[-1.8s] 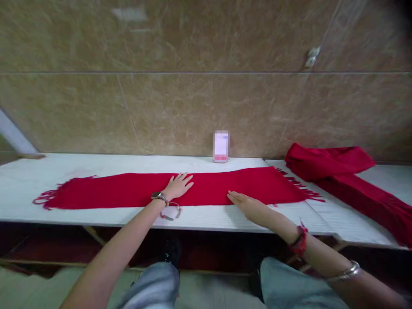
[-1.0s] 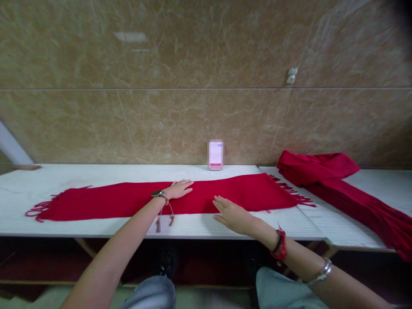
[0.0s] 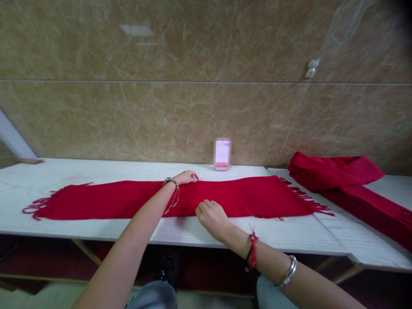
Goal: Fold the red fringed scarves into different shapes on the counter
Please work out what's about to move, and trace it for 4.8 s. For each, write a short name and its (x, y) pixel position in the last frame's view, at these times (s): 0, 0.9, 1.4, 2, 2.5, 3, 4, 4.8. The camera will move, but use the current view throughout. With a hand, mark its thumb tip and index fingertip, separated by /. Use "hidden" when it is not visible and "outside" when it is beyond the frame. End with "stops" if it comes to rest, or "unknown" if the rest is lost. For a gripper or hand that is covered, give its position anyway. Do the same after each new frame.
red fringed scarf: (183, 199) (230, 189) (225, 193) (224, 194) (229, 196) (218, 197) (223, 199) (239, 200)
left hand: (197, 181)/(199, 181) (249, 147)/(251, 146) (273, 172)/(277, 173) (273, 166)/(276, 166) (273, 173)/(274, 170) (268, 188)/(263, 181) (195, 187)/(193, 183) (180, 199)/(181, 198)
right hand: (200, 213)/(199, 216) (288, 179)/(276, 177) (316, 207)/(304, 204) (320, 203)/(299, 189) (309, 196)/(295, 187) (276, 193)/(271, 187) (262, 182)/(256, 175) (227, 187)/(220, 183)

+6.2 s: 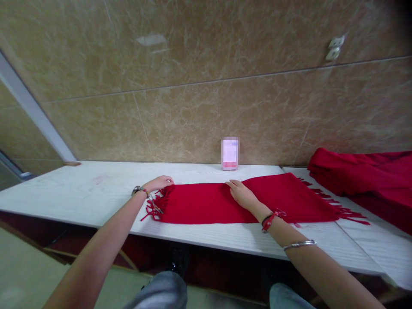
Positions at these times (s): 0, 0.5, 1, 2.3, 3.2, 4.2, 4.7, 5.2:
left hand: (173, 184)/(173, 186) (184, 187)/(187, 187) (187, 187)/(192, 186) (182, 222)/(195, 210) (174, 199)/(184, 194) unknown
right hand: (231, 189)/(226, 183) (229, 190)/(224, 184) (227, 191)/(223, 186) (217, 219)/(209, 206) (215, 206)/(212, 207) (212, 213)/(209, 213) (217, 213)/(211, 213) (234, 215)/(222, 214)

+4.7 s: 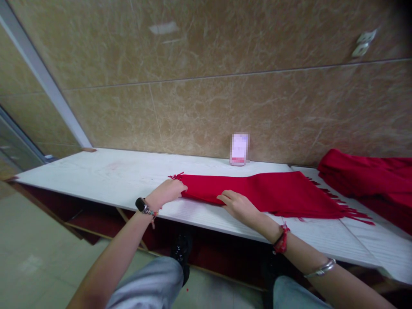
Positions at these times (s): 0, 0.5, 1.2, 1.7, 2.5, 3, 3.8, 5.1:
left hand: (179, 193)/(181, 194) (173, 197)/(183, 196) (176, 198)/(183, 200) (175, 198)/(182, 198) (206, 208)/(210, 204) (205, 201)/(207, 194) (199, 185)/(200, 176) (204, 187)/(203, 177)
right hand: (225, 202)/(219, 202) (241, 205)/(229, 203) (240, 204)/(234, 205) (240, 201)/(239, 206) (242, 209)/(227, 208) (243, 209)/(226, 208) (241, 211)/(224, 204) unknown

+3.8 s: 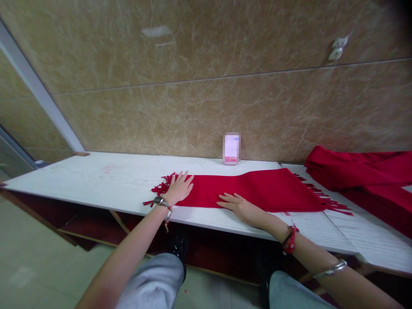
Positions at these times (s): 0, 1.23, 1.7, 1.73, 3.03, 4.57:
red fringed scarf: (245, 191) (245, 191) (245, 191) (245, 191) (232, 188) (284, 183)
left hand: (193, 185)/(193, 177) (197, 186)/(197, 177) (198, 187)/(196, 177) (198, 187)/(196, 178) (214, 174)/(217, 174) (265, 164)/(261, 162)

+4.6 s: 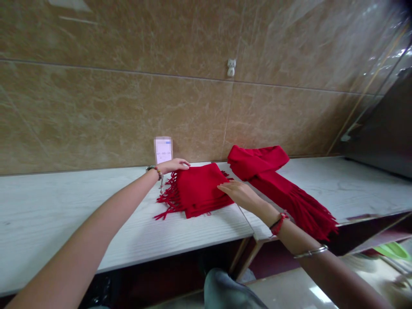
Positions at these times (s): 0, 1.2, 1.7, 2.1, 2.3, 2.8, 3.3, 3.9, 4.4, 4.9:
red fringed scarf: (202, 189) (200, 192) (200, 192) (200, 192) (201, 194) (198, 195) (143, 204) (112, 196) (124, 194) (119, 196)
left hand: (191, 170)/(191, 169) (190, 205)/(205, 199) (200, 185)/(200, 176) (201, 191)/(193, 178) (201, 190)/(194, 177) (199, 192)/(194, 180) (152, 200)/(153, 187) (96, 184)/(106, 181) (103, 189)/(113, 187) (109, 193)/(118, 187)
right hand: (228, 191)/(217, 187) (222, 198)/(212, 194) (206, 175)/(205, 166) unknown

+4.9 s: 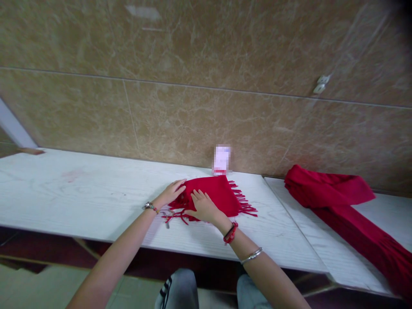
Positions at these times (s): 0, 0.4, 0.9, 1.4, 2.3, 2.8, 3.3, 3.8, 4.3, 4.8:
red fringed scarf: (210, 197) (212, 198) (209, 197) (208, 200) (237, 202) (197, 208) (195, 209) (194, 203) (193, 203) (196, 206)
left hand: (184, 186)/(187, 181) (186, 182)/(187, 177) (189, 182)/(189, 181) (185, 188)/(188, 183) (217, 202)/(217, 191) (177, 200)/(177, 196) (197, 187)/(199, 186) (206, 179)/(207, 181) (206, 183)/(210, 184) (218, 215)/(218, 214)
right hand: (186, 208)/(190, 194) (197, 200)/(194, 186) (200, 198)/(192, 197) (189, 217)/(188, 210) (283, 205)/(286, 202) (217, 206)/(212, 197) (244, 186)/(236, 184) (228, 187)/(225, 185) (235, 186)/(232, 188) (241, 222)/(235, 222)

